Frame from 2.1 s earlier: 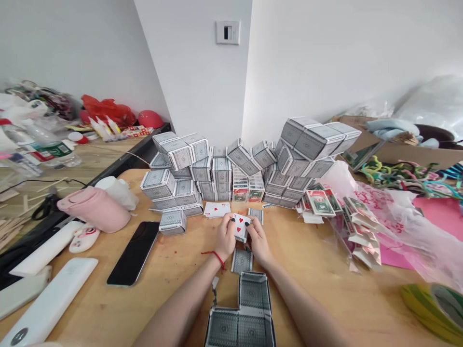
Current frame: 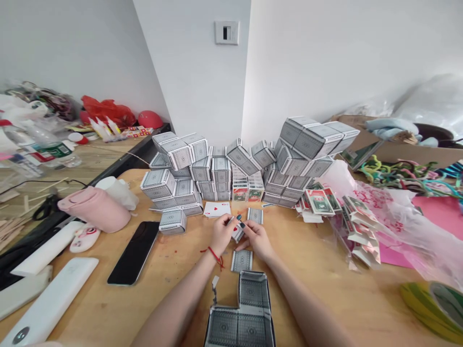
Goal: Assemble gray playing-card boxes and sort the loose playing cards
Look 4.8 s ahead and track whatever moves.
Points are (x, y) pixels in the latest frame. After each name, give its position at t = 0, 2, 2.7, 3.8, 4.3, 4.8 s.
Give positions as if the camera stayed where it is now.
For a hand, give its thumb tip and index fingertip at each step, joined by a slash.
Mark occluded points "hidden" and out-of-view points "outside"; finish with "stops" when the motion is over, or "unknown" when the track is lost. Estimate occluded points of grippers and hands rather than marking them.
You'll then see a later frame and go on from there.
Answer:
left hand: (238, 220)/(236, 225) (234, 216)/(231, 224) (236, 220)/(237, 229) (233, 218)/(234, 220) (230, 217)/(232, 213) (231, 219)/(234, 214)
right hand: (243, 226)/(240, 230) (337, 316)/(330, 295) (244, 226)/(242, 228) (238, 225)/(240, 221) (241, 219)/(242, 217) (243, 224)/(241, 217)

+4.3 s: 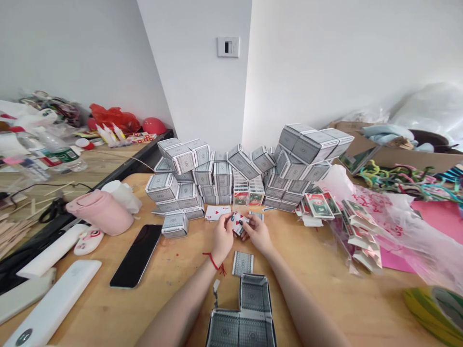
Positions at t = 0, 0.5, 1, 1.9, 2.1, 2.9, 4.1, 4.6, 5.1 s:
left hand: (231, 221)/(233, 216) (232, 222)/(235, 217) (233, 223)/(237, 213) (224, 218)/(223, 214) (229, 219)/(227, 217) (242, 234)/(240, 234) (237, 237)/(237, 238) stops
right hand: (243, 222)/(243, 220) (244, 228)/(242, 220) (244, 228)/(243, 225) (251, 221)/(249, 216) (252, 221)/(250, 215) (247, 224)/(245, 217) stops

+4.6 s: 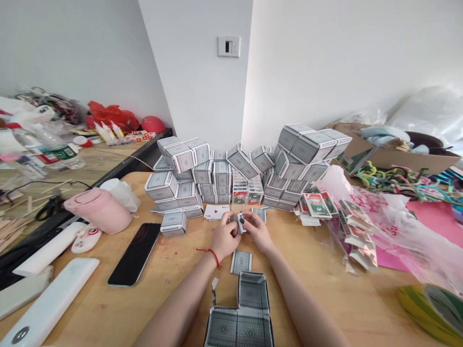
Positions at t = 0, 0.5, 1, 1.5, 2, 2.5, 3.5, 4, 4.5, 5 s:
left hand: (235, 235)/(234, 238) (235, 235)/(233, 238) (235, 234)/(233, 238) (236, 235)/(234, 239) (236, 236)/(236, 241) (236, 235)/(234, 237) (238, 224)/(233, 225) (241, 233)/(238, 225) (241, 232)/(239, 211) (236, 230)/(239, 211)

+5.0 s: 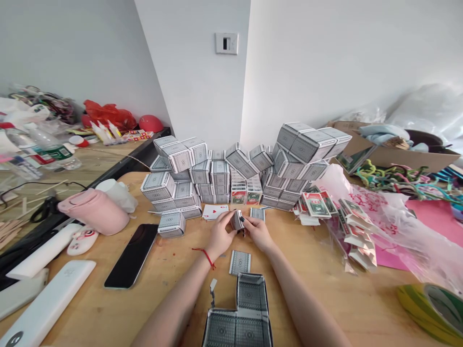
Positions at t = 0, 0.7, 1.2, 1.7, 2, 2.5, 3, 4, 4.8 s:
red hearts playing card: (215, 211) (215, 211) (215, 211) (215, 211) (215, 211) (215, 211) (215, 211) (215, 211) (240, 213)
left hand: (235, 231)/(237, 212) (232, 230)/(237, 214) (230, 228)/(235, 211) (232, 229)/(237, 211) (233, 223)/(231, 210) (229, 217)/(230, 226) (230, 217)/(228, 228) (228, 219)/(230, 214) (231, 222)/(233, 214)
right hand: (243, 220)/(237, 222) (242, 220)/(241, 230) (239, 225)/(235, 216) (239, 224)/(237, 221) (237, 227)/(238, 224) (232, 236)/(234, 233) (230, 236)/(233, 233) (246, 219)/(244, 219) (248, 217)/(249, 209)

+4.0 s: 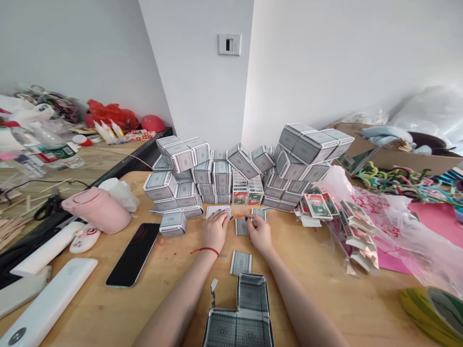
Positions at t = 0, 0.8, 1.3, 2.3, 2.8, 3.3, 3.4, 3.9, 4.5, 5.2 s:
red hearts playing card: (218, 210) (241, 213) (243, 216) (239, 213) (232, 217) (232, 221) (231, 221) (247, 219) (247, 220) (232, 222)
black-suit face playing card: hidden (216, 211) (216, 211) (247, 217) (241, 222) stops
left hand: (229, 219)/(231, 214) (232, 222)/(235, 214) (229, 219)/(231, 214) (239, 230)/(243, 226) (233, 222)/(233, 213) (232, 220)/(230, 226) (232, 220)/(232, 221) stops
right hand: (247, 219)/(245, 219) (249, 217)/(250, 210) (251, 216)/(251, 217) (256, 214)/(253, 216) (250, 217)/(248, 219) (249, 219)/(246, 220) (249, 219)/(246, 220) (244, 223)/(243, 219) stops

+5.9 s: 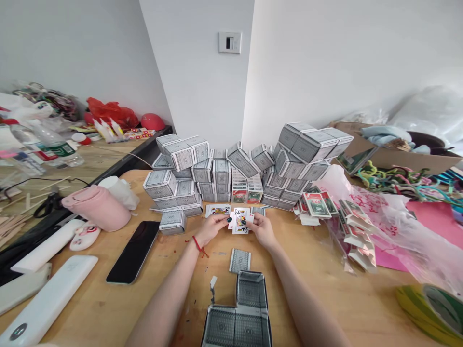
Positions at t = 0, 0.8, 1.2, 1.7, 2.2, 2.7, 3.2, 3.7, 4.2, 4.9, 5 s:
red hearts playing card: (231, 222) (231, 222) (231, 222) (230, 222) (232, 223) (249, 219) (248, 220) (249, 219) (248, 221) (251, 217) (251, 217)
left hand: (232, 220)/(236, 218) (232, 220)/(235, 219) (232, 222)/(235, 222) (233, 223)/(231, 225) (234, 227)/(236, 224) (240, 227)/(239, 225) (240, 224)/(234, 227) (233, 220)/(236, 220) (236, 222)/(234, 224) (237, 220)/(236, 228) (238, 221)/(236, 229)

